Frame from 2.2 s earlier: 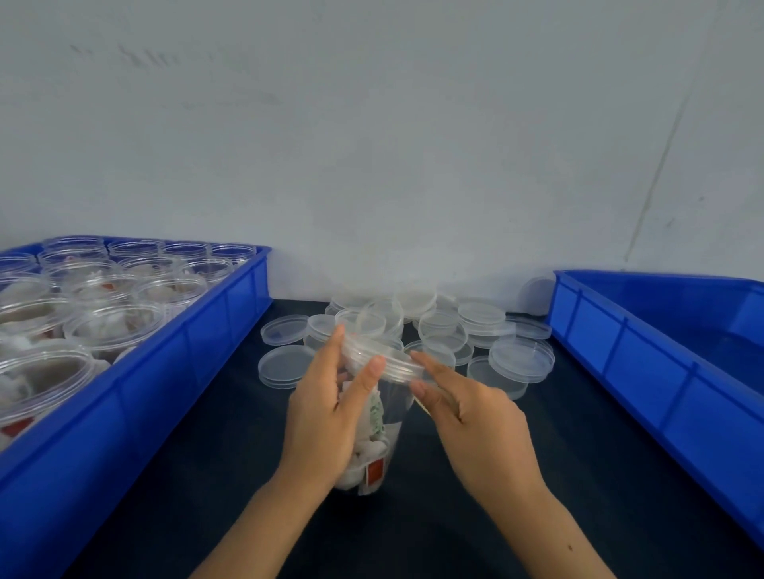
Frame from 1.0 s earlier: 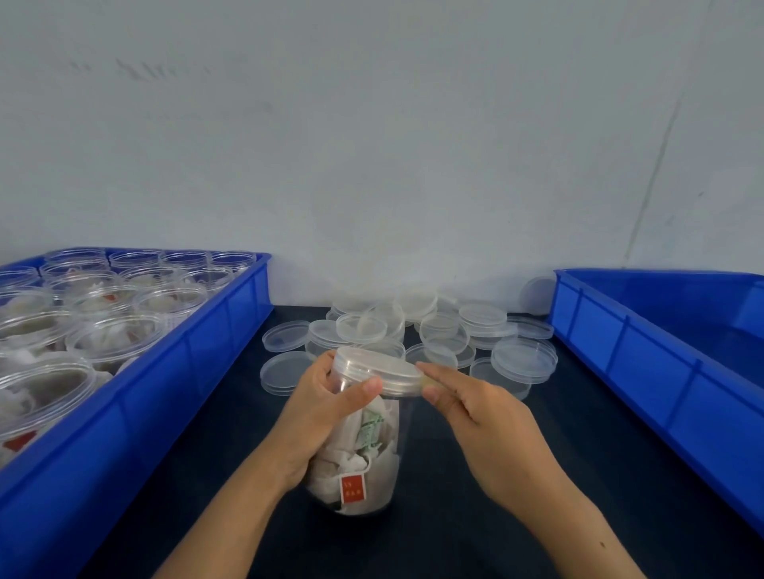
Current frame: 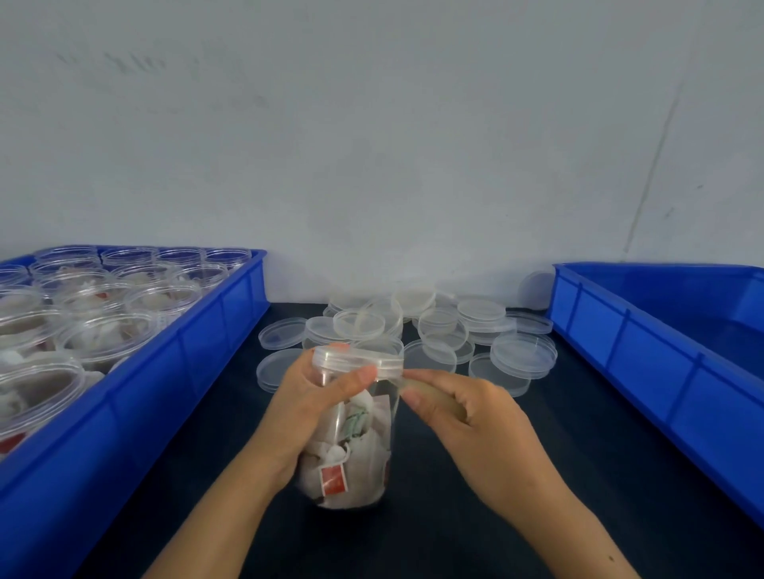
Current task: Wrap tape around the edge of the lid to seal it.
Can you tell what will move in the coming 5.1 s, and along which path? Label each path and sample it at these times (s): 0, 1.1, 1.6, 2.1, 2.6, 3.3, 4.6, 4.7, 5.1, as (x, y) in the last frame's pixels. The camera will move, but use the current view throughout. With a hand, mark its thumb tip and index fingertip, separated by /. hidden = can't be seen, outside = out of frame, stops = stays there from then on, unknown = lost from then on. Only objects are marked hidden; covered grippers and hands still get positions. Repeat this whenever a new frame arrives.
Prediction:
clear plastic cup of tea bags with lid: (350, 430) (356, 437) (361, 435) (360, 424) (354, 420) (356, 410) (428, 414) (432, 396) (379, 361)
roll of clear tape: (437, 396) (451, 367) (444, 375) (437, 382) (430, 390) (427, 403) (514, 349) (529, 331) (454, 381)
left hand: (384, 382)/(370, 353) (367, 419)/(365, 349) (359, 369)/(382, 355) (421, 408)/(356, 342) (401, 408)/(366, 339) (418, 420)/(363, 338) (490, 491)/(425, 344) (501, 476)/(432, 332) (442, 406)/(367, 309)
right hand: (407, 387)/(393, 367) (425, 376)/(413, 329) (423, 377)/(410, 334) (411, 383)/(409, 337) (411, 380)/(398, 360) (421, 395)/(437, 434) (512, 330)/(506, 369) (530, 324)/(529, 363) (433, 364)/(460, 405)

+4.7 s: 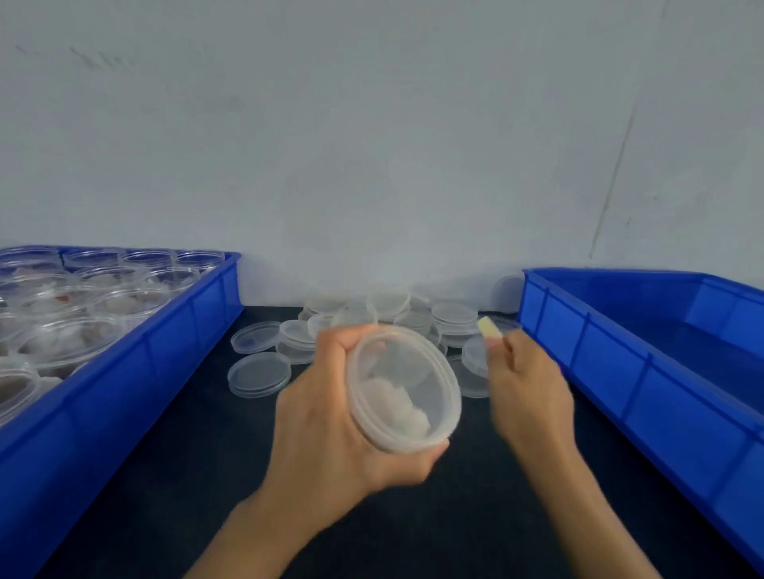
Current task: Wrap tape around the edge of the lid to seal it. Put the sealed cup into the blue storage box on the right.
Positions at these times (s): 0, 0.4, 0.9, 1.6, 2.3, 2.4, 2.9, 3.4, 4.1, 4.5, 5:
clear plastic cup of tea bags with lid: (394, 396) (347, 363) (324, 381) (428, 373) (589, 228) (611, 228) (585, 280) (562, 288) (543, 285) stops
roll of clear tape: (492, 333) (421, 383) (369, 440) (391, 431) stops
left hand: (458, 472)/(395, 334) (407, 407)/(335, 313) (380, 391)/(309, 317) (481, 329)/(404, 295) (614, 197)/(568, 183) (607, 209)/(583, 190) (577, 274)/(559, 259) (561, 290)/(538, 265) (532, 285)/(525, 266) (535, 284)/(516, 263) (470, 268)/(475, 258)
right hand: (494, 327)/(493, 364) (402, 366)/(428, 406) (370, 398)/(364, 396) (470, 292)/(439, 266) (565, 250)/(587, 207) (580, 249)/(618, 207) (566, 298)/(592, 269) (547, 305)/(571, 287) (538, 303)/(547, 279) (530, 297)/(552, 287) (508, 254)/(520, 245)

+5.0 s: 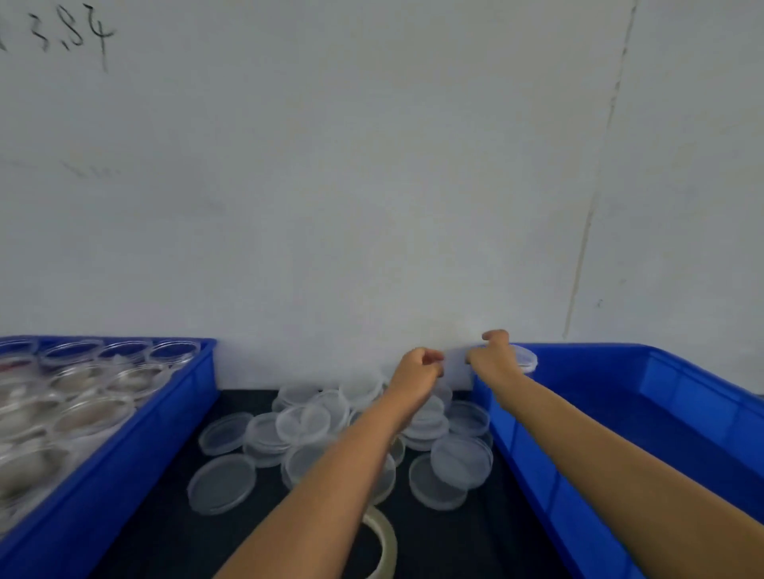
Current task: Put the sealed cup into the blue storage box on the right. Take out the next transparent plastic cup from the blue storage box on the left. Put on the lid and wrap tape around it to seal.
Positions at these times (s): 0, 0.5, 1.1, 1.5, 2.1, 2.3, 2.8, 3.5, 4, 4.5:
clear plastic cup of tea bags: hidden outside outside outside outside outside outside (255, 525) (266, 528) (269, 530)
clear round plastic lid: (378, 479) (378, 479) (378, 479) (378, 479) (378, 479) (378, 479) (378, 479) (378, 479) (363, 472) (361, 488)
left hand: (433, 372)/(441, 359) (234, 463)/(257, 441) outside outside outside outside outside/(271, 525) (287, 561)/(245, 487) (289, 572)/(250, 482) (291, 574)/(238, 516)
right hand: (473, 354)/(486, 341) (283, 444)/(289, 417) outside outside outside outside (337, 499)/(308, 514) (368, 461)/(366, 436) (334, 490)/(380, 426) (333, 518)/(358, 433)

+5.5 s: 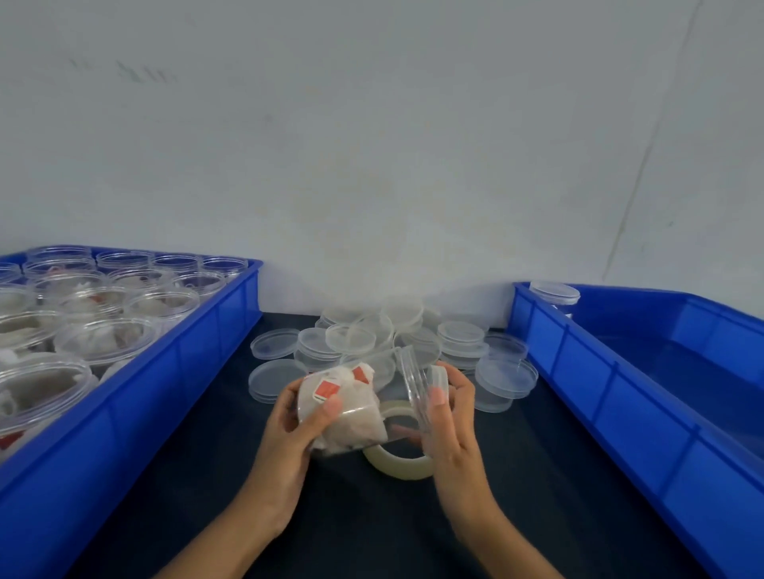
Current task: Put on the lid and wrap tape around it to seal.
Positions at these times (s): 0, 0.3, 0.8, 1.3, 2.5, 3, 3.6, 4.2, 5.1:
roll of clear tape: (402, 444) (402, 444) (402, 444) (402, 444) (402, 444) (398, 439) (414, 420) (417, 416) (402, 430)
clear plastic cup of tea bags: (361, 406) (361, 416) (355, 428) (359, 414) (376, 414) (327, 401) stops
clear round plastic lid: (434, 394) (419, 407) (407, 414) (416, 401) (429, 393) (333, 351) (319, 360) stops
left hand: (346, 409)/(332, 371) (332, 391)/(333, 352) (335, 385)/(368, 411) (337, 384)/(334, 378) (392, 469)/(356, 362) (356, 432)/(307, 384) (345, 404)/(347, 372) (406, 451)/(420, 441) (408, 446)/(413, 436)
right hand: (427, 386)/(426, 361) (409, 401)/(421, 352) (387, 413)/(386, 354) (400, 399)/(397, 348) (407, 385)/(415, 345) (381, 451)/(377, 431) (417, 397)/(414, 437) (435, 384)/(404, 387) (403, 413)/(382, 397)

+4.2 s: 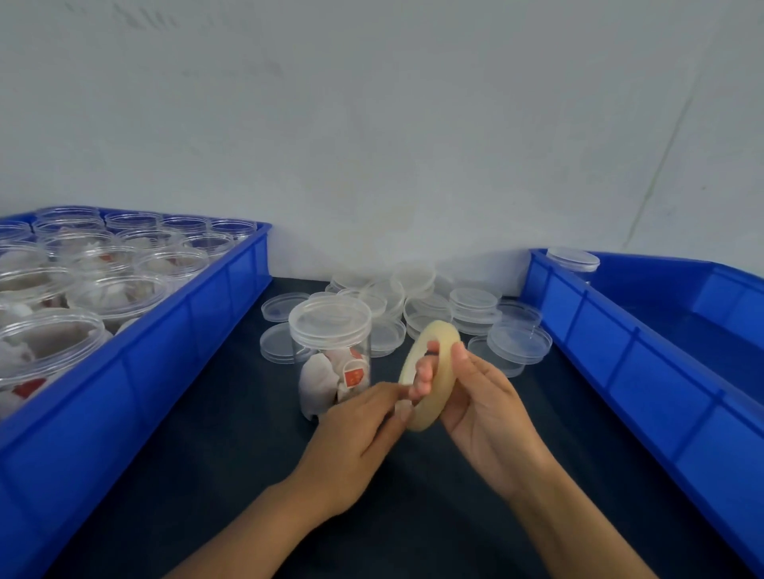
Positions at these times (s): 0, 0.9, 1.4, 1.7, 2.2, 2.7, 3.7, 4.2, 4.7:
roll of clear tape: (430, 375) (415, 388) (432, 382) (427, 379) (439, 404) (420, 394) (422, 387) (460, 394) (473, 369)
clear plastic cup of tea bags: (332, 362) (332, 362) (332, 362) (332, 362) (332, 362) (332, 362) (332, 362) (332, 362) (354, 365)
clear round plastic lid: (330, 320) (330, 320) (330, 320) (330, 320) (330, 320) (330, 320) (330, 320) (330, 320) (355, 324)
left hand: (418, 408)/(431, 400) (420, 404)/(424, 394) (426, 423)/(426, 401) (426, 426)/(423, 406) (376, 414)/(414, 390) (403, 390)/(410, 388) (392, 391)/(392, 401) (390, 390)/(387, 381) (390, 381)/(331, 282)
right hand: (449, 343)/(416, 345) (415, 371)/(393, 356) (457, 342)/(419, 342) (446, 354)/(415, 343) (454, 349)/(446, 394) (445, 391)/(425, 408) (398, 414)/(402, 407) (416, 403)/(413, 429) (441, 367)/(428, 387)

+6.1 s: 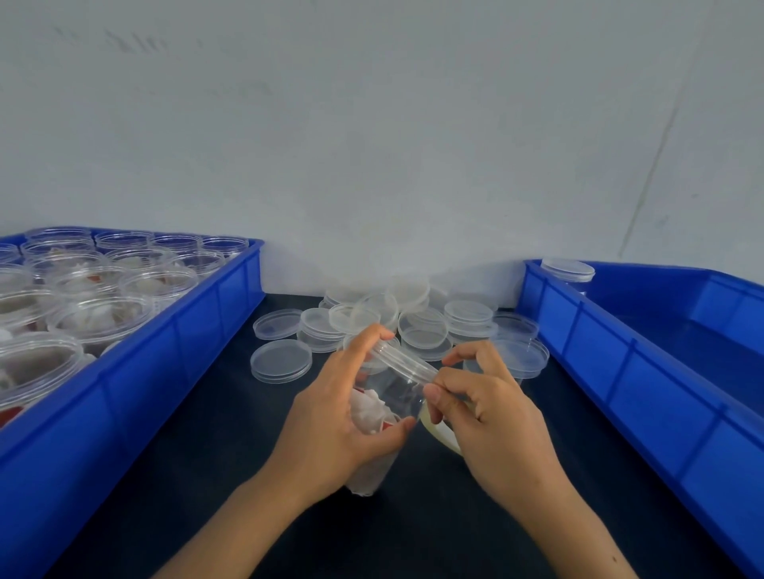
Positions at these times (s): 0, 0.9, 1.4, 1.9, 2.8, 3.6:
roll of clear tape: (446, 426) (435, 421) (438, 401) (446, 384) hidden (438, 388)
clear plastic cup of tea bags: (380, 415) (371, 421) (362, 416) (358, 426) (358, 410) (349, 425)
clear round plastic lid: (403, 361) (389, 362) (374, 355) (376, 362) (377, 358) (373, 363)
left hand: (421, 431)/(400, 336) (431, 407)/(381, 348) (398, 376)/(365, 342) (398, 382)/(364, 344) (420, 392)/(359, 309) (394, 389)/(349, 337)
right hand: (421, 382)/(436, 423) (419, 389)/(416, 414) (423, 392)/(411, 396) (430, 382)/(417, 334) (414, 387)/(406, 333) (419, 382)/(415, 336)

